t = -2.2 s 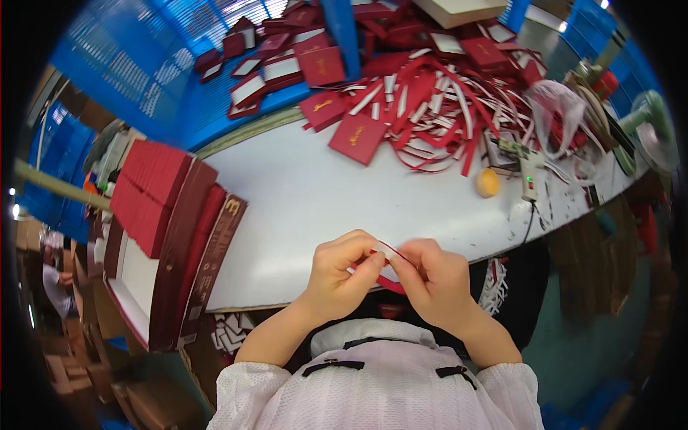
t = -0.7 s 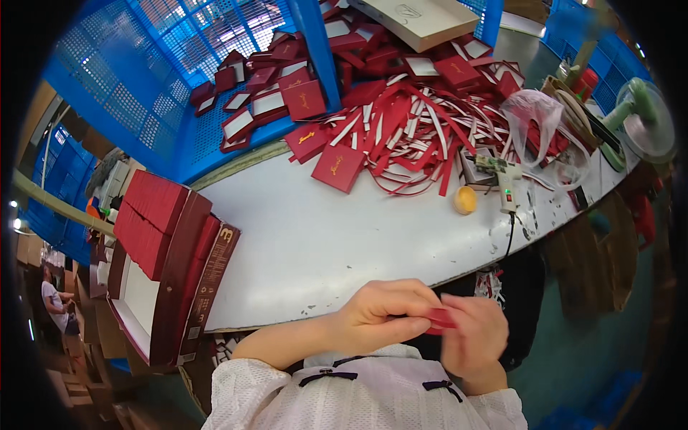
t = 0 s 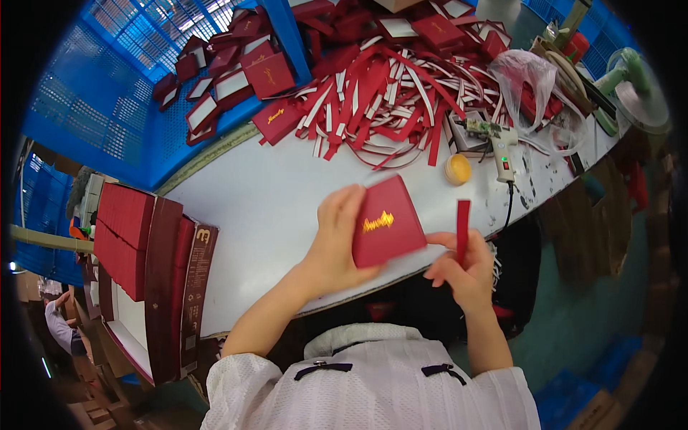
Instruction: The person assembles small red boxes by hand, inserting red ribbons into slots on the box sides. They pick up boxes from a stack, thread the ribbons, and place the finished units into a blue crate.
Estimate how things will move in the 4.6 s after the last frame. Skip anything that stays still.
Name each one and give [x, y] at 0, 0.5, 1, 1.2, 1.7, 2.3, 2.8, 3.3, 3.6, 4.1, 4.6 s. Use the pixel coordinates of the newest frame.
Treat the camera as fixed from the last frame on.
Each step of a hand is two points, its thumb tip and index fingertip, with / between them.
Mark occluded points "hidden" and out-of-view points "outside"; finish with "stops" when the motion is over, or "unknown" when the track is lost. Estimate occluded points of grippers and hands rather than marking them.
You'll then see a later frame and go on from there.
red jewelry box lid: [387, 221] [357, 229] [371, 250] [370, 247] [358, 240] [365, 239] [377, 230] [376, 242] [374, 232] [371, 230] [369, 242]
red ribbon strip: [462, 231] [431, 236] [393, 279] [397, 280] [398, 267] [392, 258] [416, 262] [400, 258] [400, 253] [397, 249] [428, 250]
left hand: [377, 259]/[364, 188] [340, 246]/[352, 225] [350, 260]/[366, 239] [377, 266]/[368, 239] [325, 248]/[333, 228] [331, 236]/[354, 225] [354, 218]/[374, 213] [318, 221]/[351, 220] [342, 233]/[370, 222] [323, 218]/[351, 215] [315, 231]/[341, 225]
right hand: [437, 258]/[442, 239] [426, 246]/[426, 252] [409, 285]/[420, 298] [409, 286]/[418, 295] [439, 259]/[433, 247] [417, 260]/[412, 243] [416, 262]/[420, 235] [435, 251]/[432, 239] [421, 260]/[419, 245] [436, 247]/[434, 234] [442, 252]/[447, 229]

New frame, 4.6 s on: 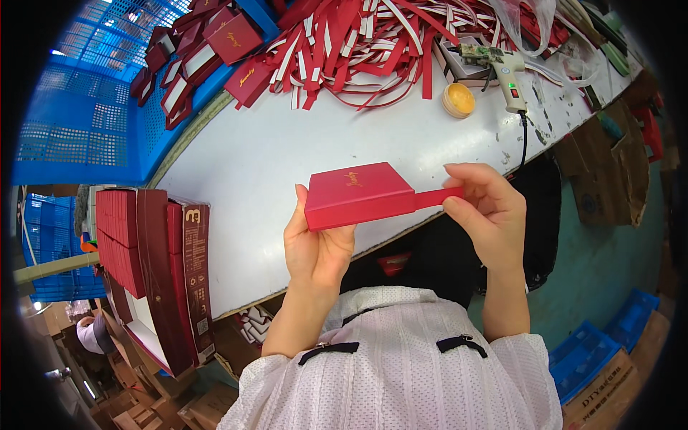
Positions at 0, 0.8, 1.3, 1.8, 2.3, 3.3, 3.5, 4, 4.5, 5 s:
red jewelry box lid: [358, 195] [363, 223] [343, 235] [142, 292] [125, 283] [154, 300] [141, 298] [144, 308] stops
red ribbon strip: [430, 198] [389, 226] hidden hidden hidden hidden hidden hidden hidden hidden
red ribbon strip: hidden hidden hidden [330, 106] [311, 162] [321, 184] [308, 209] [347, 223] [401, 238] [270, 256]
white backing paper strip: hidden hidden hidden hidden hidden [297, 163] [287, 194] [339, 213] [408, 238] [514, 214]
left hand: [294, 189]/[320, 178] [325, 195]/[360, 182] [329, 241]/[321, 236] [126, 313]/[135, 313] [102, 301]/[109, 293] [148, 312]/[158, 314] [135, 301]/[126, 297] [329, 218]/[338, 230] [385, 238]/[389, 238] [196, 278]/[192, 264]
right hand: [448, 200]/[450, 170] [412, 208]/[412, 187] [349, 157]/[346, 150] [350, 119]/[354, 115] [317, 168]/[324, 169] [332, 194]/[333, 198] [326, 220]/[330, 225] [382, 220]/[382, 202] [421, 226]/[417, 220] [548, 211]/[547, 205]

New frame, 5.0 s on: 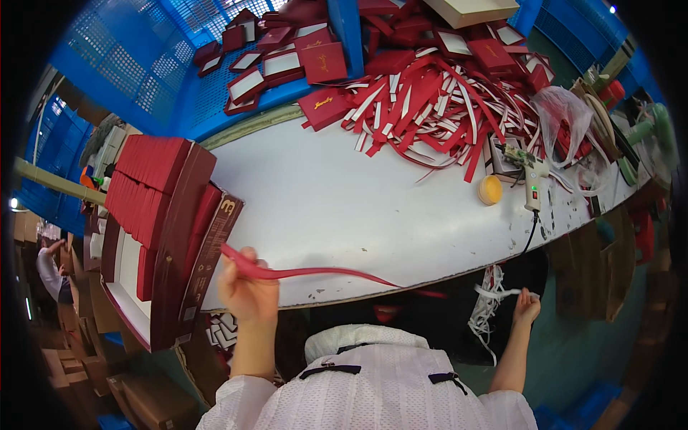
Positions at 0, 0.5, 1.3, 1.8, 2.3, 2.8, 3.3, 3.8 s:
red jewelry box lid: [324, 107] [324, 107] [380, 197] [396, 244] [402, 257] [394, 248] [394, 242] [393, 224]
red ribbon strip: [312, 272] [477, 300] [467, 253] [469, 256] [417, 285] [419, 285] [412, 279] [427, 258]
left hand: [229, 268]/[230, 254] [440, 289]/[458, 275] [376, 235]/[360, 170] [372, 249]/[391, 231] [388, 257]/[415, 252] [402, 266]/[400, 247] [404, 275]/[398, 242] [351, 233]/[376, 213]
right hand: [530, 295]/[531, 290] [479, 301]/[482, 292] [444, 268]/[441, 259] [456, 267]/[445, 269] [430, 304]/[444, 315] [430, 300]/[438, 311] [416, 287]/[409, 282] [472, 266]/[471, 247]

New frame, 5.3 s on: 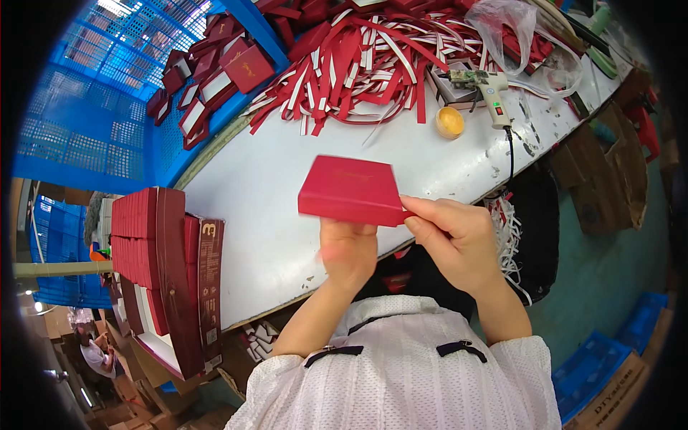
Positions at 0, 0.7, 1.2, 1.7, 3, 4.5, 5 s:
red jewelry box lid: [351, 190] [368, 204] [374, 220] [363, 226] [153, 309] stops
red ribbon strip: [387, 216] [401, 223] [407, 244] [390, 229] hidden hidden hidden
red ribbon strip: hidden hidden hidden hidden hidden [343, 173] [372, 215]
white backing paper strip: hidden hidden hidden hidden hidden [339, 158] [370, 211]
left hand: [313, 218]/[344, 185] [299, 209]/[333, 194] [342, 199]/[378, 184] [334, 204]/[369, 190] [138, 316]/[151, 303] [346, 169]/[344, 180] [364, 214]/[370, 219]
right hand: [415, 223]/[408, 198] [437, 208]/[432, 183] [421, 224]/[429, 204] [418, 205]/[419, 183] [355, 249]/[353, 246] [381, 218]/[380, 210] [391, 224]/[398, 233]

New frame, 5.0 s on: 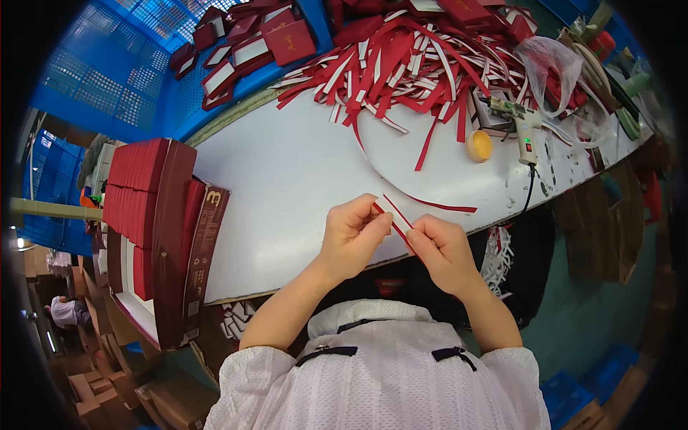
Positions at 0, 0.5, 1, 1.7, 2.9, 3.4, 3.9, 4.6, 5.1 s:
red jewelry box lid: hidden hidden hidden hidden hidden [257, 40] [327, 123] [356, 193] [366, 225]
red ribbon strip: [394, 219] [400, 230] [344, 251] [423, 308] hidden [607, 301] [479, 297] [429, 202] [395, 267]
white backing paper strip: [393, 215] [399, 224] [498, 251] hidden hidden hidden hidden hidden hidden
bunch of red box lids: [242, 59] [242, 59] [242, 59] [242, 59] [257, 76] [257, 98] [255, 111] stops
left hand: [387, 217]/[391, 223] [396, 233]/[398, 238] [233, 248]/[240, 238] [406, 318]/[419, 315] [227, 31]/[228, 39] [263, 51]/[263, 50] [295, 119]/[306, 96] [361, 248]/[349, 209] [330, 234]/[359, 207]
right hand: [412, 232]/[415, 243] [417, 243]/[414, 230] [542, 258]/[539, 251] [444, 324]/[473, 289] unknown

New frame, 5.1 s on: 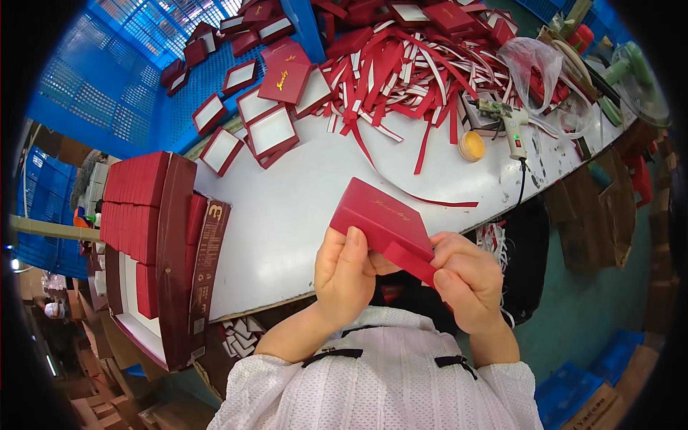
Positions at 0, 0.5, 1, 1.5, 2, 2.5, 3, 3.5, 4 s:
red ribbon strip: [411, 261] [409, 255] [413, 244] [418, 239] [429, 244] [410, 253] [406, 248] [412, 248] [427, 252]
left hand: [349, 233]/[374, 207] [385, 239]/[372, 208] [337, 221]/[348, 199] [344, 223]/[364, 205] [367, 210]/[388, 201] [306, 209]/[341, 200] [314, 210]/[347, 203] [339, 227]/[377, 213] [370, 220]/[393, 209]
right hand: [436, 275]/[440, 285] [429, 267]/[436, 272] [455, 241]/[454, 226] [448, 239]/[445, 224] [437, 254]/[445, 235] [455, 258]/[459, 241] [453, 247]/[454, 231] [442, 248]/[442, 236] [434, 259]/[444, 242]

